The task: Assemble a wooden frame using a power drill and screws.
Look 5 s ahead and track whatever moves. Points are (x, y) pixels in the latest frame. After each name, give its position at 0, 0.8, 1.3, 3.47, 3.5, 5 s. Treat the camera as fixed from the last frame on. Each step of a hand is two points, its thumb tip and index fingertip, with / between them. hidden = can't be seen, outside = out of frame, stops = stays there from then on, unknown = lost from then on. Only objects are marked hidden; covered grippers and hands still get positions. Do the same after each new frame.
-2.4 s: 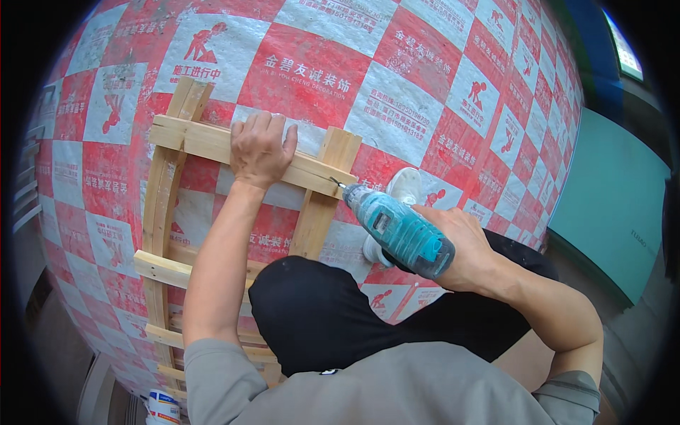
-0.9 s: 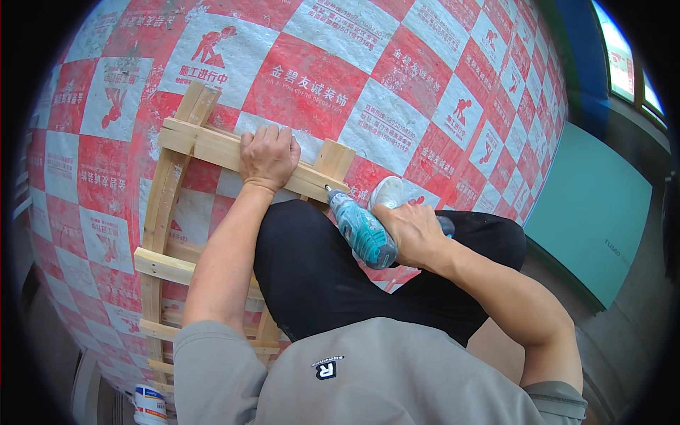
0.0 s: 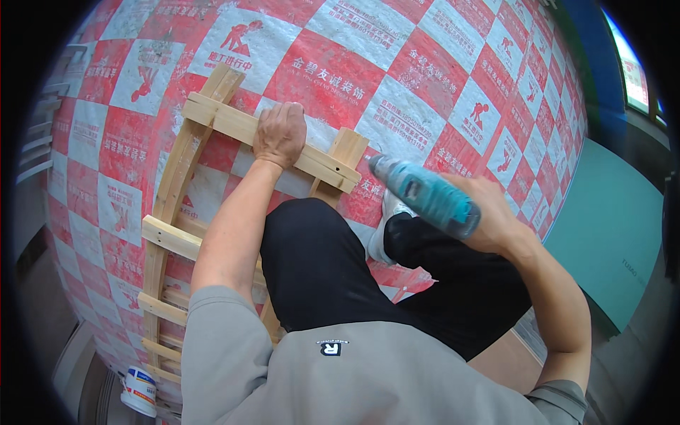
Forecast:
teal cordless drill: (427, 197) (445, 210) (440, 210) (436, 158) (435, 156) (394, 152)
black screw: hidden (302, 166) (299, 171) (319, 59) (321, 61) (268, 81)
left hand: (301, 118)/(300, 115) (278, 146)/(293, 157) (286, 145)/(299, 158) (171, 111)/(175, 123) (180, 109)/(184, 120) (179, 112)/(182, 121)
right hand: (439, 219)/(437, 197) (434, 251)/(425, 230) (433, 250)/(426, 228) (434, 212)/(418, 186) (437, 207)/(422, 176) (385, 180)/(385, 159)

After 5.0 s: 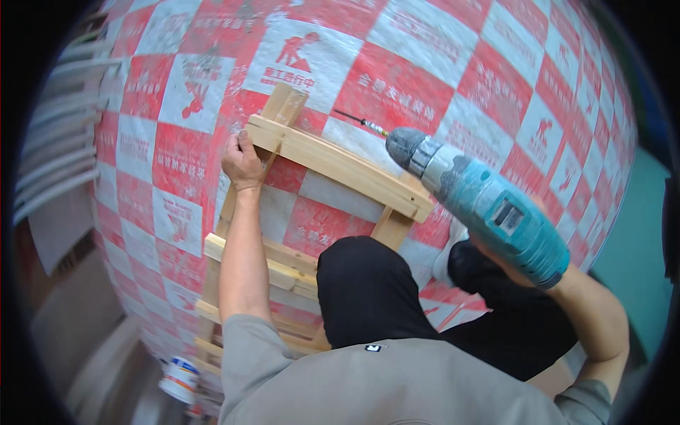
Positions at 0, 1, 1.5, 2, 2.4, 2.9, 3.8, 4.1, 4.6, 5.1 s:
teal cordless drill: (483, 206) (339, 120) (329, 125) (320, 131) (309, 123) (304, 120) (318, 125) (304, 113) (307, 123) (420, 157)
black screw: (347, 115) (277, 131) (274, 134) (273, 135) (272, 135) (273, 135) (283, 133) (278, 132) stops
left hand: (242, 131)/(246, 139) (259, 126)/(260, 137) (260, 127)/(260, 135) (262, 126)/(262, 135) (262, 125)/(262, 135) (263, 124)/(263, 136) (264, 125)/(263, 137) (257, 134)/(259, 135) (247, 131)/(243, 126) (287, 157)/(293, 151)
right hand: (472, 236)/(473, 213) (346, 161)/(349, 140) (340, 163)/(343, 141) (340, 163)/(334, 133) (330, 148)/(325, 123) (322, 138)/(323, 125) (335, 132)/(328, 117) (321, 128)/(323, 116) (319, 119)/(323, 107) (421, 200)/(408, 174)

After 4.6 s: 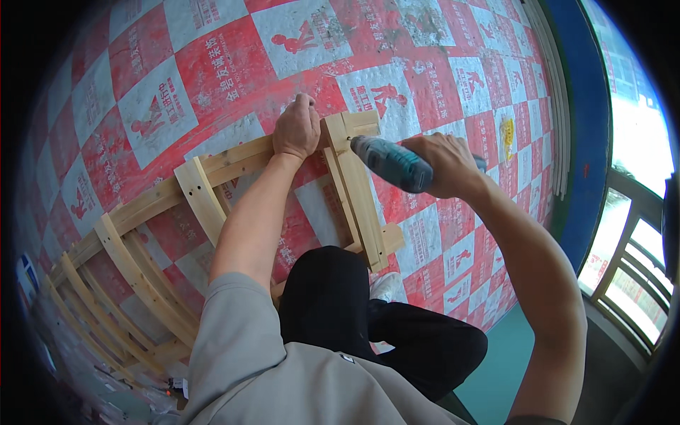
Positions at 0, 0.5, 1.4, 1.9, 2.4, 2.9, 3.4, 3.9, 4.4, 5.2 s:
teal cordless drill: (394, 164) (434, 233) (431, 193) (420, 160) (421, 156) (415, 150) (405, 148) (398, 146) (393, 144) (433, 293)
black screw: hidden (342, 163) (366, 142) (357, 132) (358, 132) (341, 146) (340, 142) stops
left hand: (313, 109)/(311, 102) (342, 163)/(347, 163) (354, 139)/(368, 140) (349, 132)/(363, 128) (349, 132)/(363, 129) (361, 194)/(351, 193) (365, 201)/(350, 200) (367, 202)/(350, 200) (366, 201)/(351, 196) (343, 260)/(346, 252)
right hand: (408, 171)/(412, 166) (416, 256)/(418, 237) (418, 220)/(418, 204) (411, 190)/(413, 182) (411, 187)/(412, 180) (411, 180)/(403, 161) (403, 179)/(399, 162) (400, 175)/(395, 159) (398, 166)/(394, 149) (427, 309)/(429, 299)

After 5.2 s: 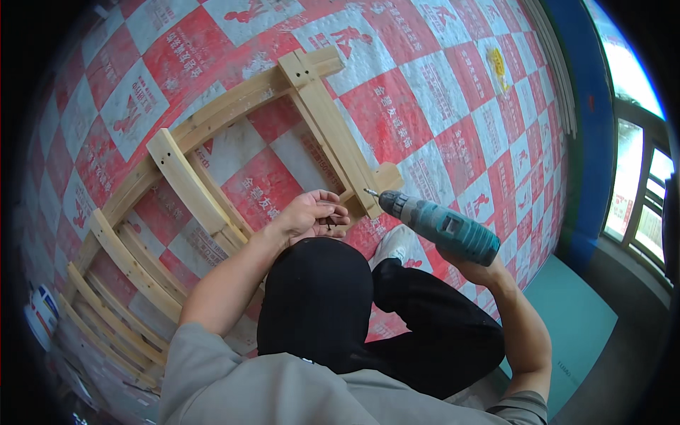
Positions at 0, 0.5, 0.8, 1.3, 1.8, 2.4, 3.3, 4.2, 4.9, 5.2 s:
teal cordless drill: (444, 226) (419, 271) (415, 270) (414, 280) (426, 263) (425, 257) (415, 220) (431, 244) (425, 244) (424, 244)
black screw: (328, 225) (346, 230) (343, 231) (356, 224) (373, 212) (370, 210) (368, 195) (371, 204) stops
left hand: (333, 207)/(336, 199) (354, 221)/(351, 220) (349, 216)/(346, 219) (363, 212)/(359, 214) (376, 207)/(391, 218) (373, 205)/(388, 215) (342, 156)/(324, 150) (368, 205)/(370, 202) (369, 205)/(370, 201) (341, 158)/(324, 145)
right hand: (440, 247)/(440, 234) (417, 291)/(419, 277) (416, 291)/(417, 275) (420, 295)/(421, 272) (426, 283)/(432, 266) (428, 276)/(432, 260) (421, 244)/(424, 234) (428, 267)/(430, 252) (436, 258)/(436, 242) (434, 261)/(433, 243)

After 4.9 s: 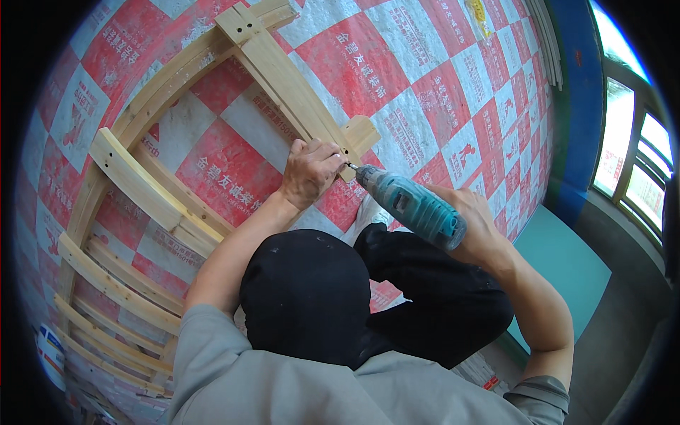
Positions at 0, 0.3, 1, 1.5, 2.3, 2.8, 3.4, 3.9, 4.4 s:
teal cordless drill: (413, 207) (412, 207) (398, 205) (392, 202) (391, 182) (422, 176) (345, 410) (288, 412) (217, 369)
black screw: hidden hidden hidden hidden hidden hidden (262, 386) (231, 376) (203, 320)
left hand: (342, 167)/(343, 162) (303, 117)/(282, 106) (309, 104)/(286, 101) (310, 105)/(288, 100) (258, 179)/(255, 166) (293, 297)/(296, 293) (249, 384)/(256, 382) (228, 372)/(233, 375) (199, 320)/(201, 314)
right hand: (428, 223)/(426, 204) (425, 227)/(422, 206) (418, 220)/(415, 200) (412, 213)/(411, 196) (415, 180)/(411, 171) (448, 180)/(441, 171) (365, 424)/(360, 413) (309, 424)/(292, 411) (229, 382)/(228, 373)

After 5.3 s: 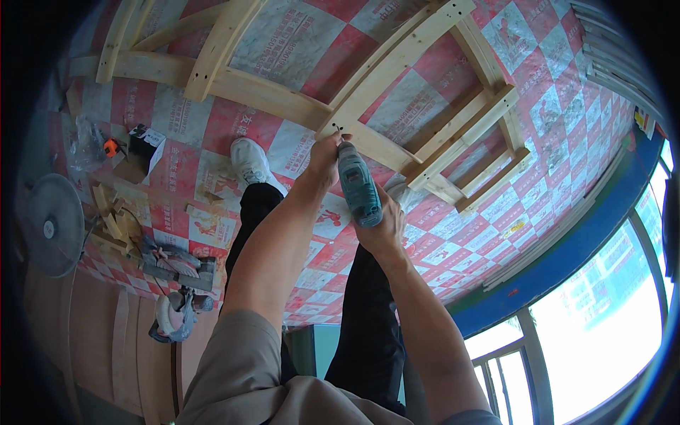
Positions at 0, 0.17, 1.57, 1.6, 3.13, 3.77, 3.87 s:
teal cordless drill: (359, 186) (356, 184) (368, 160) (371, 158) (379, 226) (311, 360) (353, 332)
left hand: (339, 133)/(348, 136) (334, 142)/(345, 144) (385, 167)/(361, 147) (383, 168)/(358, 148) (139, 180)/(141, 176) (186, 165)/(180, 179) (223, 121)/(218, 137)
right hand: (355, 207)/(365, 196) (353, 202)/(366, 195) (375, 184)/(381, 169) (376, 182)/(382, 167) (382, 246)/(384, 222) (330, 380)/(319, 343) (370, 357)/(368, 316)

